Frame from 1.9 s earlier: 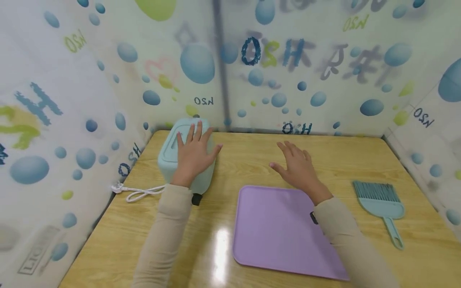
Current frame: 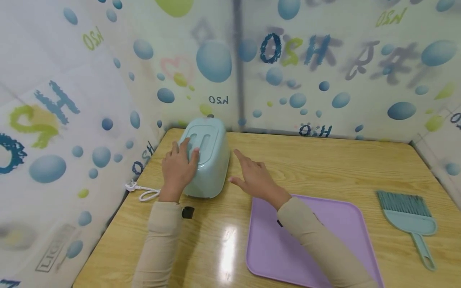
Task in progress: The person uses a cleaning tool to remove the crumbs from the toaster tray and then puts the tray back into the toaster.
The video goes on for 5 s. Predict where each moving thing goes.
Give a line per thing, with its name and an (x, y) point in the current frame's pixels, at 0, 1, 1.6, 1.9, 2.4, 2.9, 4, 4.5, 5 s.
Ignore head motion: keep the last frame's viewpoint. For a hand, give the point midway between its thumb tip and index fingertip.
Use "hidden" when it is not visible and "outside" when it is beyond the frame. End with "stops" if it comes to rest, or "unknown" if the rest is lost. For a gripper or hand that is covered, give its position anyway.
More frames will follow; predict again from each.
light blue toaster: (205, 158) (203, 155) (204, 156) (208, 157) (215, 159) stops
left hand: (188, 143) (183, 143) (190, 147) (191, 151) (197, 153) (191, 156) (216, 205) (222, 203) (222, 202)
right hand: (228, 164) (206, 169) (211, 167) (216, 167) (223, 166) stops

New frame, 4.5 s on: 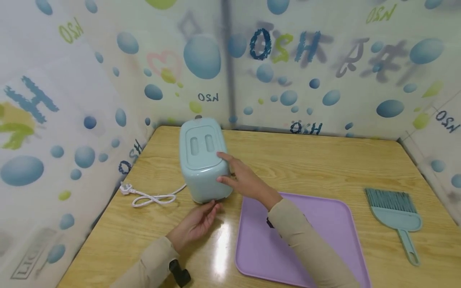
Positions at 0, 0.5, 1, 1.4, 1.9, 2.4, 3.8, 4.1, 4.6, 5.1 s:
metal crumb tray: hidden hidden hidden hidden hidden (211, 200) (214, 208) (214, 209) (215, 212) (216, 216)
left hand: (211, 203) (212, 201) (211, 202) (213, 203) (212, 200) (210, 204) (211, 213) (211, 214) (211, 219) (212, 228)

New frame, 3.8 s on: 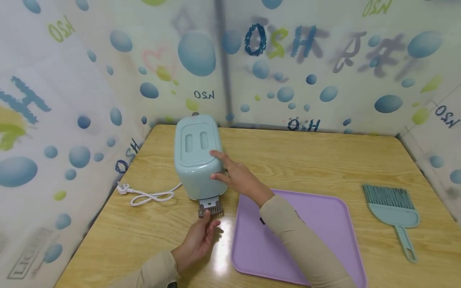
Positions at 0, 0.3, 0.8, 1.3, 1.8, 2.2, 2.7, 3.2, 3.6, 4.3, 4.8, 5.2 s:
metal crumb tray: (210, 207) (210, 208) (211, 211) (211, 215) (210, 220) (210, 224) (209, 228) (213, 232) (225, 233) (246, 230) (254, 220) (256, 216)
left hand: (207, 212) (207, 213) (207, 217) (208, 227) (207, 239) (206, 246) (207, 257) (208, 264) (213, 269) (230, 265) (236, 251) (238, 245)
right hand: (208, 164) (207, 165) (208, 164) (207, 164) (207, 165) (207, 164) (208, 164) (207, 165) (207, 165) (215, 160) (256, 157) (281, 159)

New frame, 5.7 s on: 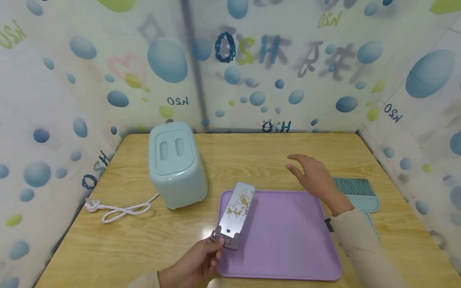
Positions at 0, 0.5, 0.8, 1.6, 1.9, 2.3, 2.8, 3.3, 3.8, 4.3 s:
metal crumb tray: (236, 214) (238, 212) (239, 211) (243, 213) (244, 213) (245, 215) (245, 216) stops
teal hand brush: (362, 201) (362, 201) (362, 201) (362, 201) (362, 201) (367, 203) (368, 202) (368, 201) (370, 195) (374, 193)
right hand: (283, 162) (317, 171) (334, 181) (364, 215) (368, 223) (364, 229) unknown

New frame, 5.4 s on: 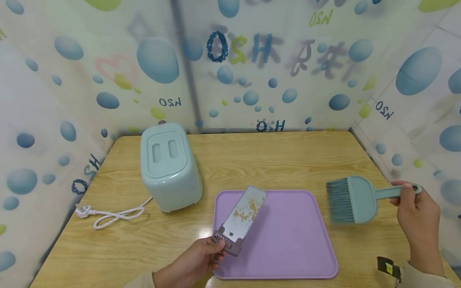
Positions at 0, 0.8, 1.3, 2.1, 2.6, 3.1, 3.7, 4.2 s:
metal crumb tray: (242, 219) (242, 218) (244, 220) (236, 231) (231, 240) (231, 242) stops
teal hand brush: (361, 199) (335, 191) (312, 191) (274, 218) (267, 225) (265, 226) stops
right hand: (397, 182) (374, 171) (344, 172) (298, 185) (288, 190) (280, 193) (264, 205) (267, 208)

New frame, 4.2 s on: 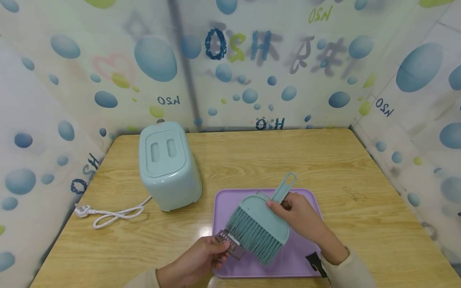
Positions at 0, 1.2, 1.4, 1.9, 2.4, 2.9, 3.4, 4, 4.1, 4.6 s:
metal crumb tray: (231, 243) (241, 241) (243, 238) (247, 237) (247, 238) (248, 237) (246, 240) (228, 257) (228, 257) (231, 254)
teal hand brush: (263, 222) (278, 222) (282, 220) (292, 216) (298, 215) (305, 214) (291, 214) (256, 229) (255, 230) (259, 228)
left hand: (226, 247) (222, 256) (222, 257) (221, 259) (219, 260) (219, 260) (222, 259) (220, 258) (220, 259) (223, 260)
right hand: (266, 207) (284, 210) (287, 209) (299, 208) (308, 206) (314, 205) (300, 204) (264, 218) stops

